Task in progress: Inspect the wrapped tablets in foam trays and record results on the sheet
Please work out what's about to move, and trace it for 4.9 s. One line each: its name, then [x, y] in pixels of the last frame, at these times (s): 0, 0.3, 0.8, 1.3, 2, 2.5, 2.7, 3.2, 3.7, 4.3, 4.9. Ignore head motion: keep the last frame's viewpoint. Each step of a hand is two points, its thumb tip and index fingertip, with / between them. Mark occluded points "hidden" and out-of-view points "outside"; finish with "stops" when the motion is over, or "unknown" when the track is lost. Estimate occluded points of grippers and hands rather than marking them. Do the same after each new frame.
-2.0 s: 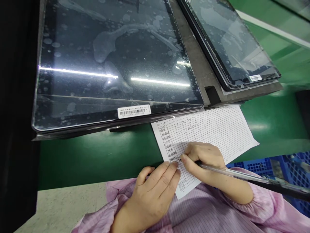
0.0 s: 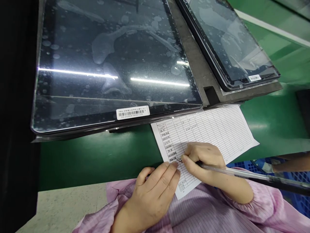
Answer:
clear ballpoint pen with black cap: [242, 175] [244, 174] [245, 174] [248, 163] [257, 164] [258, 163] [258, 166] [251, 173] [252, 154] [255, 154] [255, 157]
right hand: [183, 155]/[200, 169] [184, 153]/[200, 169] [184, 153]/[199, 169] [185, 151]/[201, 165] [195, 147]/[209, 160] [198, 146]/[209, 159] [195, 150]/[209, 163] [186, 152]/[201, 166] [197, 146]/[210, 158] [200, 146]/[213, 157] [198, 147]/[211, 159]

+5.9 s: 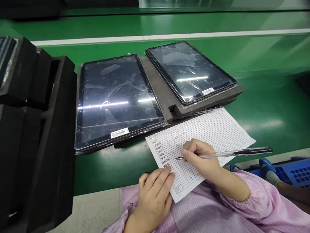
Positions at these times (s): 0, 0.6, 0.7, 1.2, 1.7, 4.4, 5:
clear ballpoint pen with black cap: [224, 154] [224, 155] [224, 155] [225, 159] [296, 170] hidden hidden
left hand: [170, 185]/[174, 175] [170, 186]/[174, 176] [170, 186]/[174, 176] [171, 193]/[173, 181] [181, 202]/[177, 185] unknown
right hand: [181, 152]/[192, 161] [180, 153]/[191, 161] [180, 153]/[191, 161] [185, 152]/[191, 159] [248, 144]/[247, 149] unknown

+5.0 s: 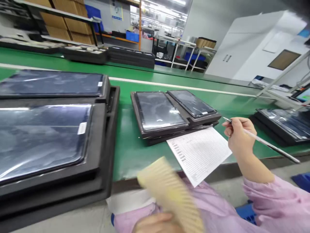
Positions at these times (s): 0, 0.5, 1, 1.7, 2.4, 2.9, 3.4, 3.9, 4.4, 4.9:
clear ballpoint pen with black cap: hidden [254, 145] [211, 147] [212, 147] [213, 147] [213, 142] [238, 134] [238, 139] [235, 140] [223, 142]
yellow paper sheet: [170, 194] [195, 153] [197, 153] [197, 152] [197, 151] [198, 152] [169, 165] [139, 179] [164, 169] [155, 170]
left hand: [172, 220]/[172, 213] [172, 146]/[172, 147] [175, 145]/[175, 148] stops

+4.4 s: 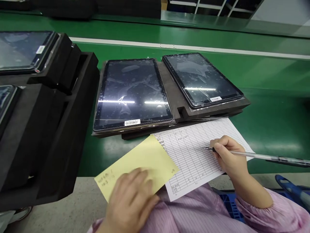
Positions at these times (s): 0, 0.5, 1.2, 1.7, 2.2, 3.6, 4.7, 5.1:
clear ballpoint pen with black cap: [257, 156] [230, 163] [216, 169] stops
yellow paper sheet: [137, 172] [124, 174] stops
left hand: [150, 187]/[149, 180] [158, 188]/[156, 172] [161, 183]/[169, 174] stops
right hand: [213, 145]/[218, 154] [185, 157]/[188, 161] [171, 158]/[181, 169] [171, 159]/[182, 170] [171, 158]/[183, 169] [173, 157]/[183, 168] stops

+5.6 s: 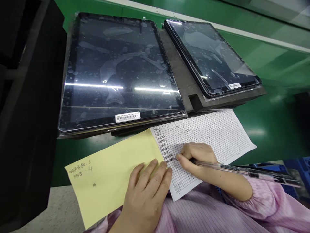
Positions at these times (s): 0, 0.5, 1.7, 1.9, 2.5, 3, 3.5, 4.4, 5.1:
clear ballpoint pen with black cap: [233, 170] [235, 170] [235, 170] [235, 170] [236, 171] [236, 171] [262, 152] [266, 147] [263, 148]
right hand: [179, 154]/[192, 167] [179, 154]/[194, 167] [180, 153]/[195, 165] [180, 154]/[196, 166] [179, 154]/[196, 166] [180, 154]/[196, 166] [218, 143]/[226, 158] [223, 140]/[229, 153] [222, 138]/[222, 148]

